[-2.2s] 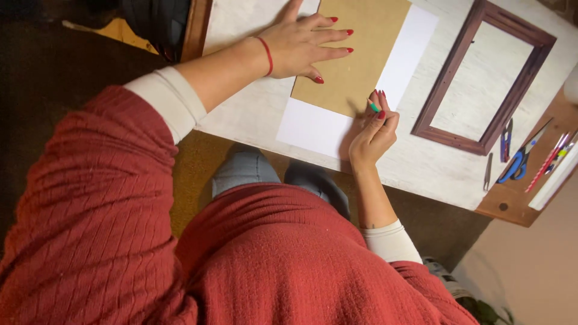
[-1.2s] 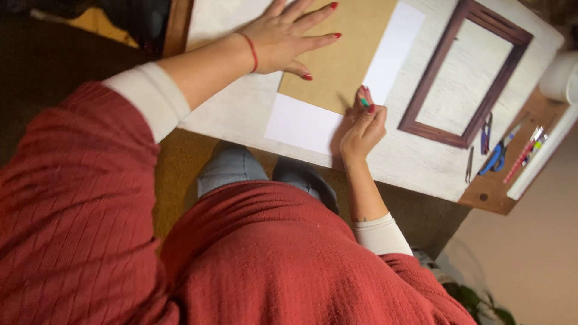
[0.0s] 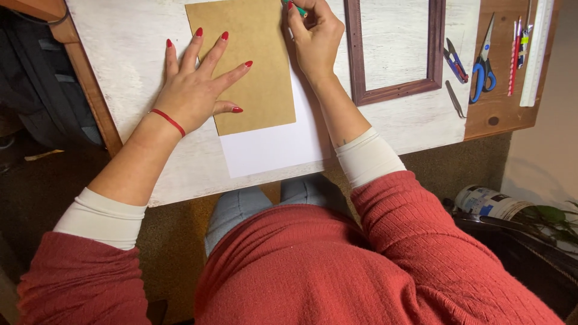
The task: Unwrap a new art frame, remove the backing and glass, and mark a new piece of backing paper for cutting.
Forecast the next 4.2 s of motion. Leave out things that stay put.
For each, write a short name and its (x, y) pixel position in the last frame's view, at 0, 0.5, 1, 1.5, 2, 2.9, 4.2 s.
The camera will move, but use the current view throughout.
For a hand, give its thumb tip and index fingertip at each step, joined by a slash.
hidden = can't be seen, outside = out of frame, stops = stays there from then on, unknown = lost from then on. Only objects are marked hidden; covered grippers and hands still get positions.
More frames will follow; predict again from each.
short green pencil: (296, 8) (299, 13) (299, 48) (305, 112) (306, 128) (244, 145) (285, 132)
right hand: (293, 5)/(294, 2) (292, 9)/(293, 9) (296, 48)/(297, 47) (302, 112)/(304, 111) (304, 130)/(306, 131) (240, 152)/(238, 147) (282, 138)/(283, 135)

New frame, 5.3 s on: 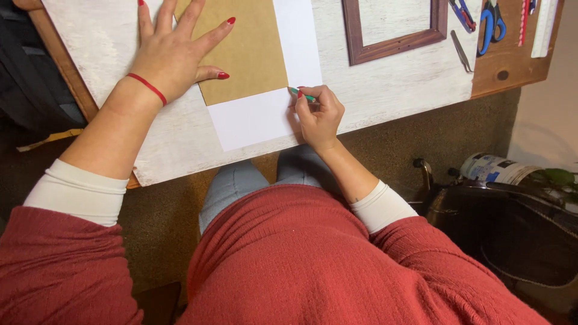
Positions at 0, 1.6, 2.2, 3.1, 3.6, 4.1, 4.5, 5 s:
short green pencil: (303, 95) hidden outside stops
metal scalpel: hidden hidden hidden hidden (423, 42) (444, 45) (411, 20) (367, 28)
blue and yellow foil blade wrapper: outside outside outside outside (432, 46) (449, 45) outside outside
left hand: (227, 78)/(233, 25) (218, 70)/(221, 15) (222, 70)/(225, 17) (220, 65)/(220, 10) (381, 37)/(379, 20) (378, 59)/(374, 75) (345, 58)/(348, 77) (338, 86)/(345, 101)

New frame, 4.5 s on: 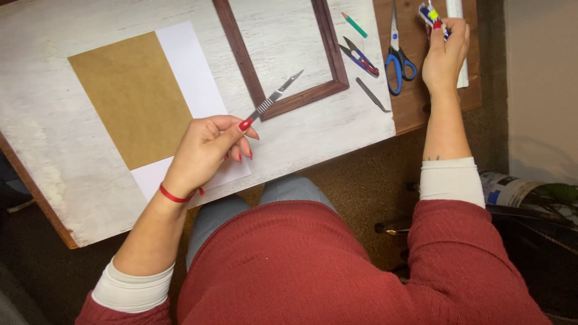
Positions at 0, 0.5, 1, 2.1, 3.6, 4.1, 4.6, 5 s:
metal scalpel: (274, 97) (250, 108) (225, 107) (202, 74) (103, 40) (229, 62) (228, 57) (202, 46)
left hand: (246, 125)/(257, 138) (250, 147)/(259, 159) (209, 149)/(215, 140) (191, 130)/(165, 66) (192, 119)/(149, 98) (201, 110)/(157, 55) (204, 119)/(171, 48) (203, 117)/(168, 47)
right hand: (439, 28)/(440, 23) (362, 69)/(365, 65) (227, 132)/(225, 127) (202, 111)/(199, 96) (123, 70)/(105, 54) (237, 75)/(237, 59) (231, 59)/(230, 57) (207, 47)/(204, 46)

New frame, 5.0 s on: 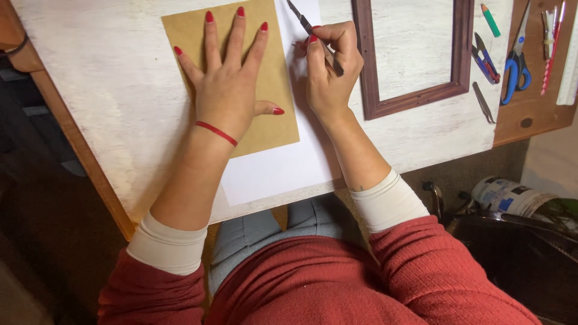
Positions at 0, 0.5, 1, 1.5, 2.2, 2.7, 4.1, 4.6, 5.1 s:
metal scalpel: (313, 36) (303, 34) (301, 33) (300, 36) (295, 58) (303, 111) (318, 173) (332, 158) (266, 188)
left hand: (282, 115)/(264, 27) (283, 113)/(268, 25) (282, 115)/(268, 26) (278, 118)/(267, 30) (278, 116)/(268, 32) (278, 114)/(265, 29) (283, 109)/(263, 40) unknown
right hand: (318, 38)/(316, 36) (307, 35)/(305, 35) (303, 35)/(302, 34) (301, 32)/(296, 30) (297, 61)/(300, 65) (307, 117)/(306, 119) (321, 177)/(320, 181) (343, 163)/(344, 169) (282, 194)/(277, 193)

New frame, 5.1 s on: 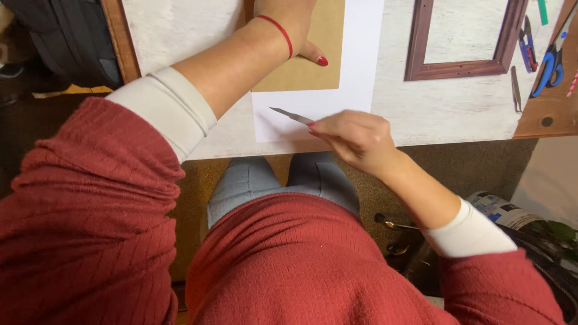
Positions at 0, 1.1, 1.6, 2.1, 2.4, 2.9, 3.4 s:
metal scalpel: (305, 121) (268, 98) (266, 103) (265, 104) (268, 101) (267, 101) (289, 100)
left hand: (323, 65)/(307, 6) (318, 61)/(300, 14) (316, 65)/(294, 20) (317, 65)/(291, 29) (318, 67)/(289, 35) stops
right hand: (319, 132)/(317, 127) (298, 117)/(270, 95) (291, 118)/(266, 100) (297, 120)/(269, 103) (299, 115)/(272, 101) (295, 112)/(269, 99) (312, 112)/(294, 98)

